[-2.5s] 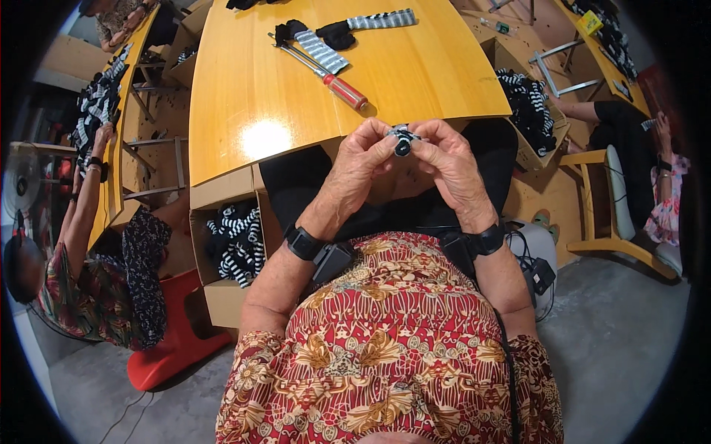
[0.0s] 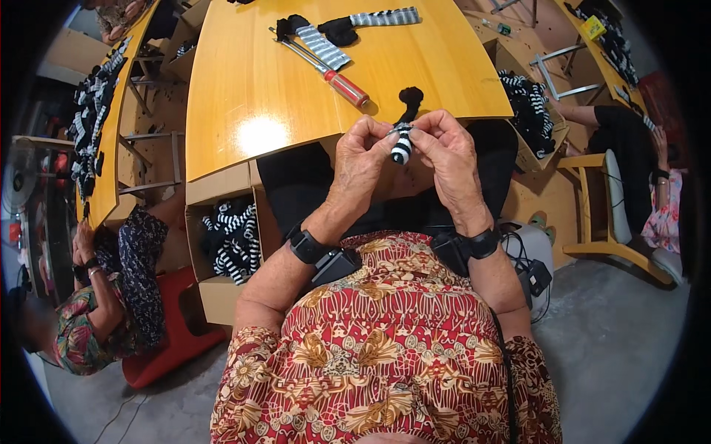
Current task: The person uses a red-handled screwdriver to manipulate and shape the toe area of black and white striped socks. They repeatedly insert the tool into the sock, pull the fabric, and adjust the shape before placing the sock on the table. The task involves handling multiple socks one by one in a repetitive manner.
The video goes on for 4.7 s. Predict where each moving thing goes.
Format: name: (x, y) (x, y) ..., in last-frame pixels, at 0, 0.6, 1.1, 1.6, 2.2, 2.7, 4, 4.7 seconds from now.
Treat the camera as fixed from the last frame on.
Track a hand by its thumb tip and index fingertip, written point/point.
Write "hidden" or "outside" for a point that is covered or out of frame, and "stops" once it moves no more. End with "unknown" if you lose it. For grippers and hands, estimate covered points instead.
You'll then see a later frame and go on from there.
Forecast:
black and white striped sock: (404, 131) (402, 135) (402, 138) (396, 143) (392, 145) (409, 145) (414, 128) (397, 119)
left hand: (396, 134)/(392, 137) (391, 136)/(391, 136) (392, 134)/(387, 135) (390, 133)/(386, 131) (391, 139)/(389, 140) (394, 144)/(394, 145) (394, 134)/(396, 129) (391, 122)/(389, 118)
right hand: (414, 131)/(416, 130) (415, 125)/(413, 124) (415, 129)/(415, 131) (413, 144)/(408, 139) (413, 136)/(414, 137) (415, 129)/(419, 123) (426, 129)/(424, 112) (412, 128)/(416, 121)

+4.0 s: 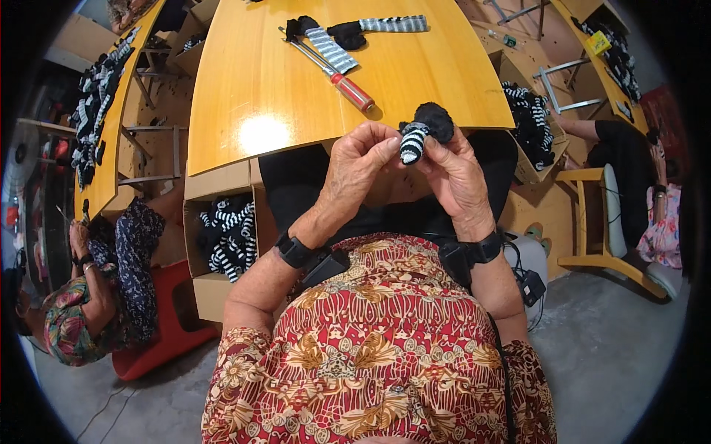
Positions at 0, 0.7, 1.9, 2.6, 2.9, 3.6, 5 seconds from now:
black and white striped sock: (417, 135) (401, 126) (405, 135) (402, 133) (406, 132) (398, 141) (272, 146)
red-handled screwdriver: (332, 75) (332, 75) (332, 75) (332, 75) (332, 75) (332, 75) (362, 148)
left hand: (397, 140)/(399, 136) (395, 128)/(393, 124) (386, 126)/(389, 128) (394, 129)/(390, 126) (386, 128)/(390, 127) (386, 144)/(384, 116) (275, 152)/(276, 143)
right hand: (429, 137)/(428, 120) (415, 135)/(419, 128) (419, 131)/(416, 135) (414, 128)/(415, 131) (414, 127)/(416, 132) (409, 132)/(409, 137) (414, 197)/(390, 150)

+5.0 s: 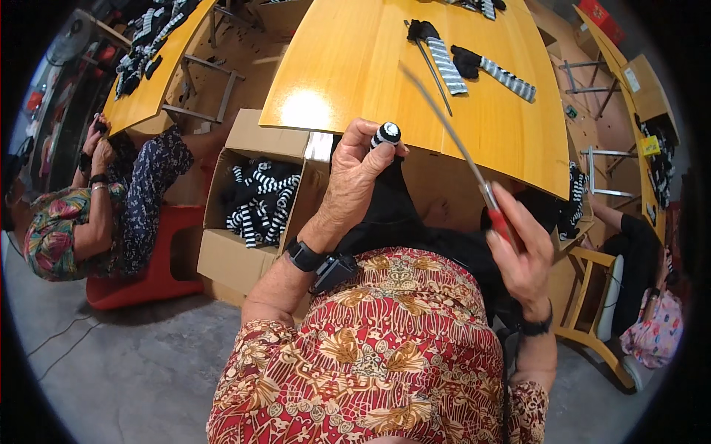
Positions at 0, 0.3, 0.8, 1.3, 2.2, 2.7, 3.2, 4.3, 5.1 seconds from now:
black and white striped sock: (387, 135) (386, 136) (392, 148) (397, 153) (401, 162) (392, 161) (396, 172) (407, 165) (385, 160)
red-handled screwdriver: (478, 178) (491, 222) (496, 224) (503, 226) (511, 227) (528, 217) (512, 225) (483, 222) (463, 217)
left hand: (390, 143)/(388, 134) (390, 144)/(390, 132) (399, 159)/(401, 141) (405, 163)/(411, 148) (407, 173)/(411, 157) (403, 181)/(407, 160) (408, 188)/(412, 178) (403, 157)/(417, 158) (411, 172)/(420, 159)
right hand: (497, 234)/(499, 189) (522, 279)/(521, 240) (529, 270)/(525, 241) (543, 264)/(530, 235) (544, 268)/(536, 235) (550, 263)/(553, 229) (547, 260)/(540, 223) (507, 254)/(494, 227) (490, 250)/(478, 222)

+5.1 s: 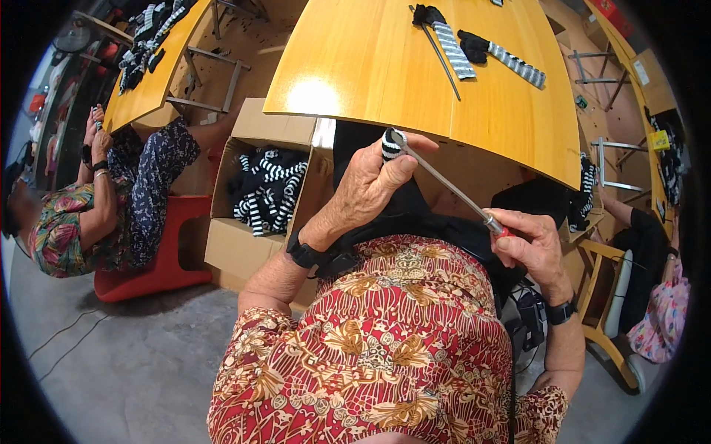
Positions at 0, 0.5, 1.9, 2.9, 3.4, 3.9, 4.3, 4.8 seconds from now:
black and white striped sock: (392, 145) (389, 136) (374, 136) (370, 134) (359, 115) (362, 94) (363, 101) (376, 106)
red-handled screwdriver: (472, 205) (503, 193) (441, 190) (464, 185) (487, 181) (453, 198) stops
left hand: (418, 157)/(428, 145) (393, 137)/(414, 141) (341, 106)/(428, 118) (351, 101)/(398, 133) (321, 79)/(359, 81) (324, 69)/(347, 68) (328, 74)/(350, 73) (344, 79)/(366, 81)
right hand: (500, 241)/(488, 211) (526, 235)/(515, 200) (470, 229)/(447, 207) (490, 234)/(478, 202) (510, 245)/(500, 200) (482, 246)/(477, 210) (484, 253)/(479, 216) (478, 242)/(473, 205)

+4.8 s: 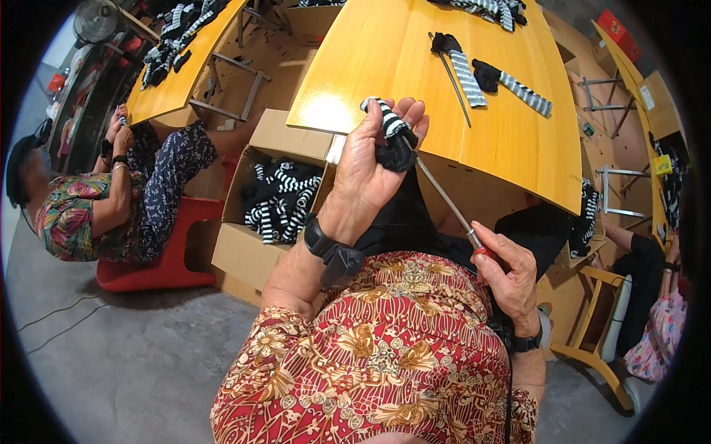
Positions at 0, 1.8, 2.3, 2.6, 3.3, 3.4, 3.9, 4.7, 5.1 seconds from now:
black and white striped sock: (393, 129) (426, 110) (415, 114) (397, 72) (414, 94) (418, 96) (420, 77) (389, 80) (392, 85)
red-handled screwdriver: (460, 218) (464, 180) (460, 176) (456, 164) (453, 162) (455, 163) (451, 141) (462, 191) (479, 189)
left hand: (366, 101)/(386, 105) (386, 38)/(415, 41) (377, 46)/(413, 57) (405, 69)/(437, 87) (349, 35)/(393, 25) (362, 36)/(397, 39) (405, 58)/(431, 70) (368, 62)/(392, 62) (374, 66)/(394, 69)
right hand: (480, 260)/(477, 224) (475, 225)/(475, 187) (475, 219)/(473, 179) (469, 206)/(468, 168) (485, 200)/(465, 184) (489, 200)/(467, 185) (467, 182)/(461, 166) (481, 238)/(487, 203) (489, 234)/(494, 195)

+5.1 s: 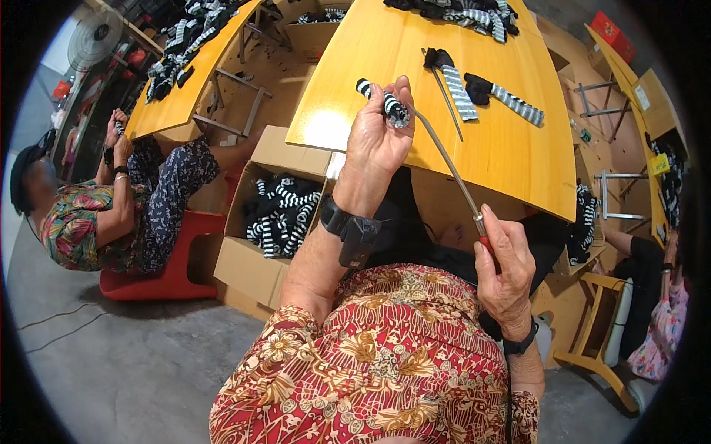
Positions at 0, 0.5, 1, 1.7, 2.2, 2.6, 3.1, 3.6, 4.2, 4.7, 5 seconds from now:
black and white striped sock: (387, 102) (393, 103) (398, 102) (421, 105) (406, 95) (419, 107) (428, 131) (441, 162) (447, 153) (413, 135) (413, 126)
red-handled screwdriver: (471, 202) (450, 210) (459, 199) (462, 197) (468, 198) (466, 204) (469, 209) (475, 215) (472, 206) (463, 218) (455, 207)
left hand: (369, 84)/(388, 87) (389, 87)/(404, 89) (390, 88)/(408, 88) (442, 111)/(457, 109) (419, 108)/(440, 105) (425, 112)/(444, 123) (438, 138)/(438, 158) (457, 191)/(445, 190) (442, 179)/(438, 179) (363, 98)/(386, 93) (377, 93)/(393, 83)
right hand: (482, 245)/(485, 207) (466, 258)/(469, 214) (470, 251)/(473, 211) (473, 246)/(475, 206) (478, 250)/(483, 214) (476, 253)/(479, 217) (479, 255)/(481, 220) (495, 255)/(490, 221) (482, 242)/(482, 212) (475, 264)/(476, 234) (468, 256)/(470, 223)

